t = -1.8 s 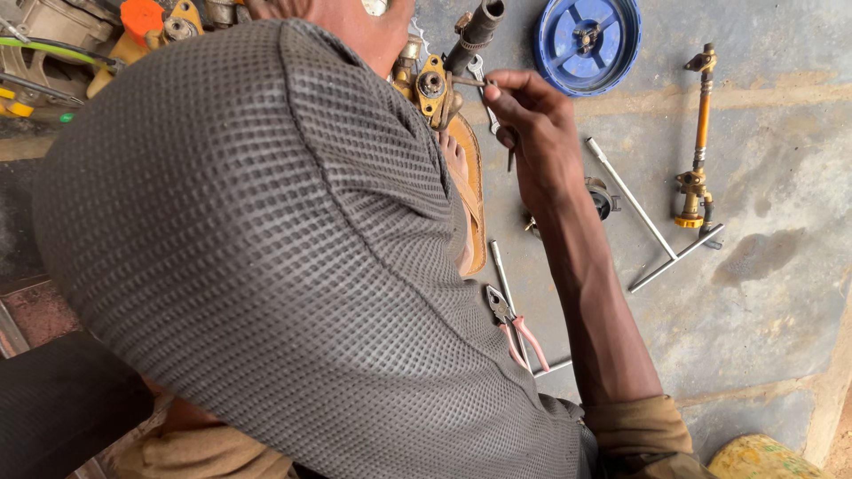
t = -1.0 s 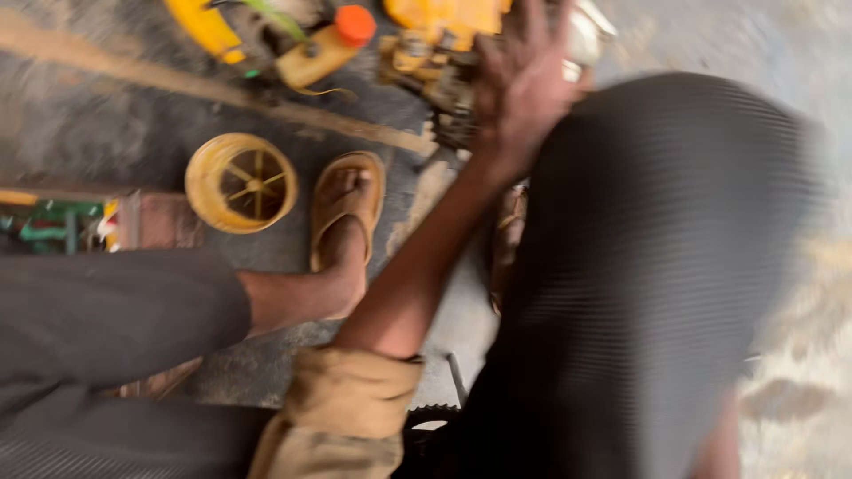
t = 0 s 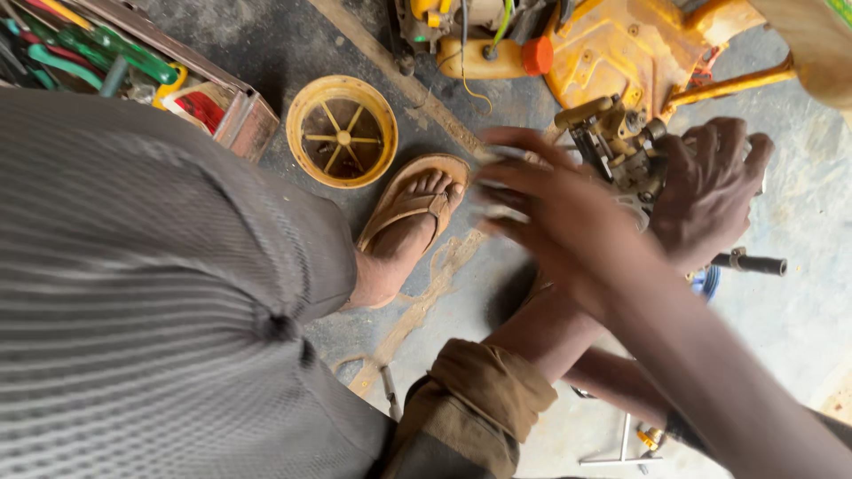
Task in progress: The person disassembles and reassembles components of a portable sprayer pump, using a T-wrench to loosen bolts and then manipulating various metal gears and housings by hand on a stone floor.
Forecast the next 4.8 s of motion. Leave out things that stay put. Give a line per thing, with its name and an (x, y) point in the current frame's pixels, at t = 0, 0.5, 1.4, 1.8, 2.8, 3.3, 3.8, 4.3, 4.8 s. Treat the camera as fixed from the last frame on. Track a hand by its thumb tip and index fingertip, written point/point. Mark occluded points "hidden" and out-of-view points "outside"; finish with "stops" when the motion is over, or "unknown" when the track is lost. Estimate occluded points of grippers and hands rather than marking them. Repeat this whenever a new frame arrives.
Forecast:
metal sprayer pump assembly with brass ends: (646, 173) (645, 185) (647, 189) (650, 192) (667, 218) (657, 207) (687, 219) (733, 283) (669, 242)
long steel T-handle socket wrench: (624, 436) (624, 436) (624, 436) (624, 436) (624, 436) (624, 436) (624, 436) (621, 440) outside
left hand: (727, 188)/(749, 137) (731, 188)/(747, 133) (665, 97)/(634, 91) (644, 110)/(602, 114) (690, 312)/(626, 300) (739, 281)/(671, 278) (730, 255)/(684, 255) (781, 291)/(759, 257) (720, 287)/(701, 244)
right hand: (511, 181)/(497, 150) (397, 152)/(380, 131) (692, 298)/(783, 252) (689, 255)/(756, 217) outside outside outside outside/(619, 478) outside

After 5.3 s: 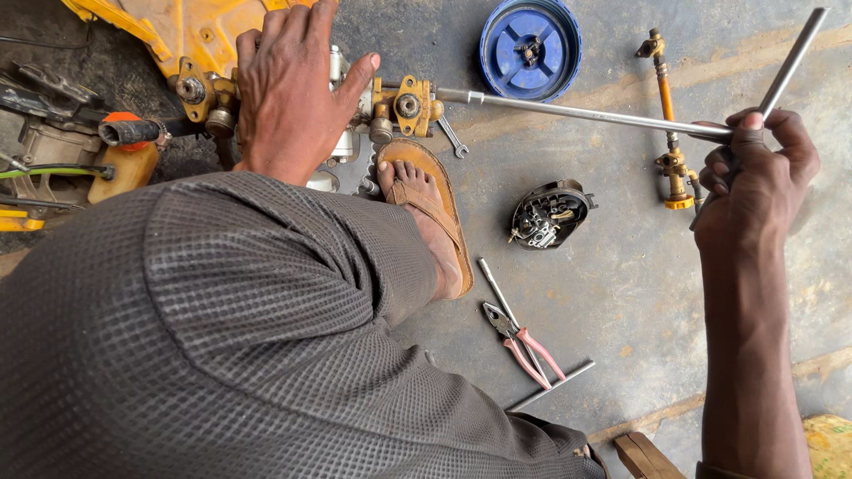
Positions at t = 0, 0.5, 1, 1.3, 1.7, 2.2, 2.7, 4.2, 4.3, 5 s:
metal sprayer pump assembly with brass ends: (304, 106) (303, 104) (298, 103) (300, 101) (298, 103) (294, 107) (293, 101) (304, 124) stops
long steel T-handle socket wrench: (619, 118) (621, 111) (615, 90) (615, 97) (622, 85) (614, 89) (611, 80) (552, 176) (559, 177) (575, 174)
left hand: (375, 64)/(328, 1) (371, 59)/(330, 13) (367, 61)/(328, 39) (352, 59)/(323, 41) (343, 63)/(322, 58) (335, 60)/(321, 52) (330, 62)/(317, 50) (339, 92)/(328, 86) stops
right hand: (754, 124)/(774, 122) (745, 110)/(736, 118) (734, 81)/(722, 89) (725, 97)/(765, 88) (736, 91)/(778, 72) (737, 91)/(779, 74) (735, 77)/(758, 75) (655, 206)/(628, 185) (652, 196)/(660, 171) (682, 207)/(694, 182)

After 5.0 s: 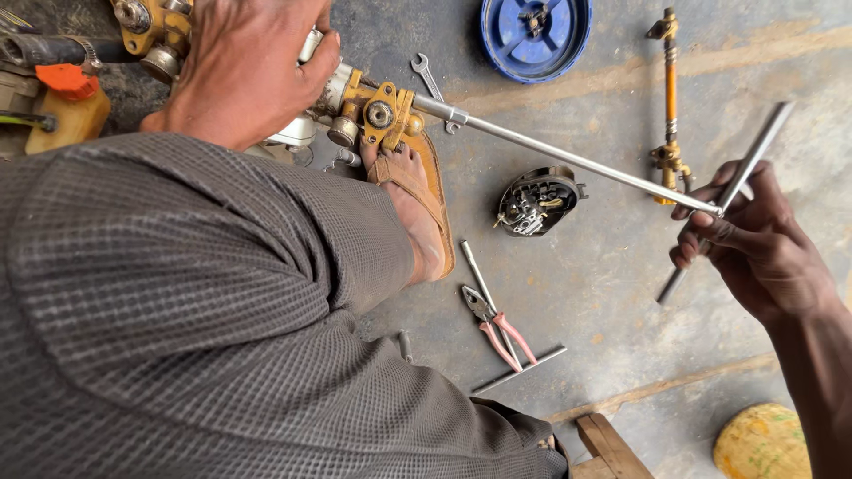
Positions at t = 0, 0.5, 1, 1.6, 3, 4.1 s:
metal sprayer pump assembly with brass ends: (273, 77) (273, 71) (271, 74) (284, 69) stops
long steel T-handle socket wrench: (592, 165) (590, 154) (606, 118) (600, 130) stops
left hand: (323, 41)/(309, 23) (319, 27)/(309, 17) (316, 26)/(304, 15) (324, 30)/(312, 18) (333, 35)/(315, 28) (336, 29)/(316, 20)
right hand: (706, 213)/(722, 186) (767, 187)/(745, 175) (769, 187)/(732, 140) (727, 174)/(749, 137) (699, 154)/(706, 136) (774, 184)/(696, 135)

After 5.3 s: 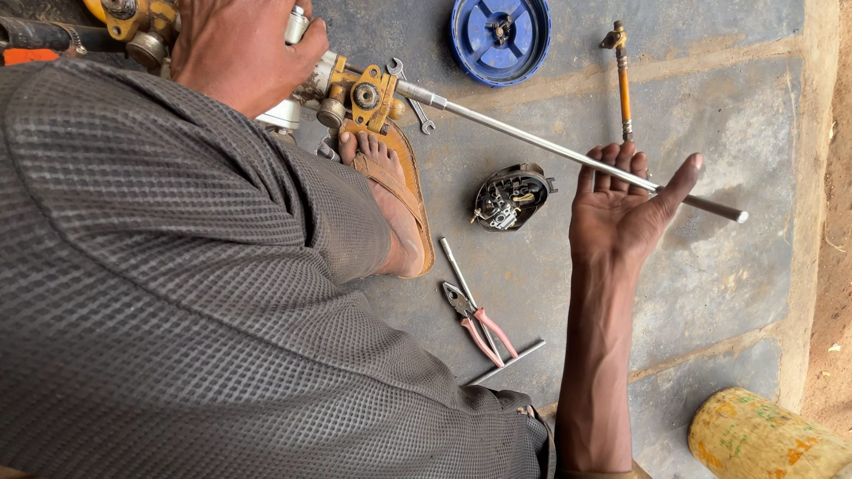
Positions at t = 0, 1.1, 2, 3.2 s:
long steel T-handle socket wrench: (559, 149) (557, 158) (537, 178) (543, 178)
right hand: (700, 168)/(638, 156) (647, 173)/(650, 191) (628, 187)/(630, 208) (665, 203)/(632, 208)

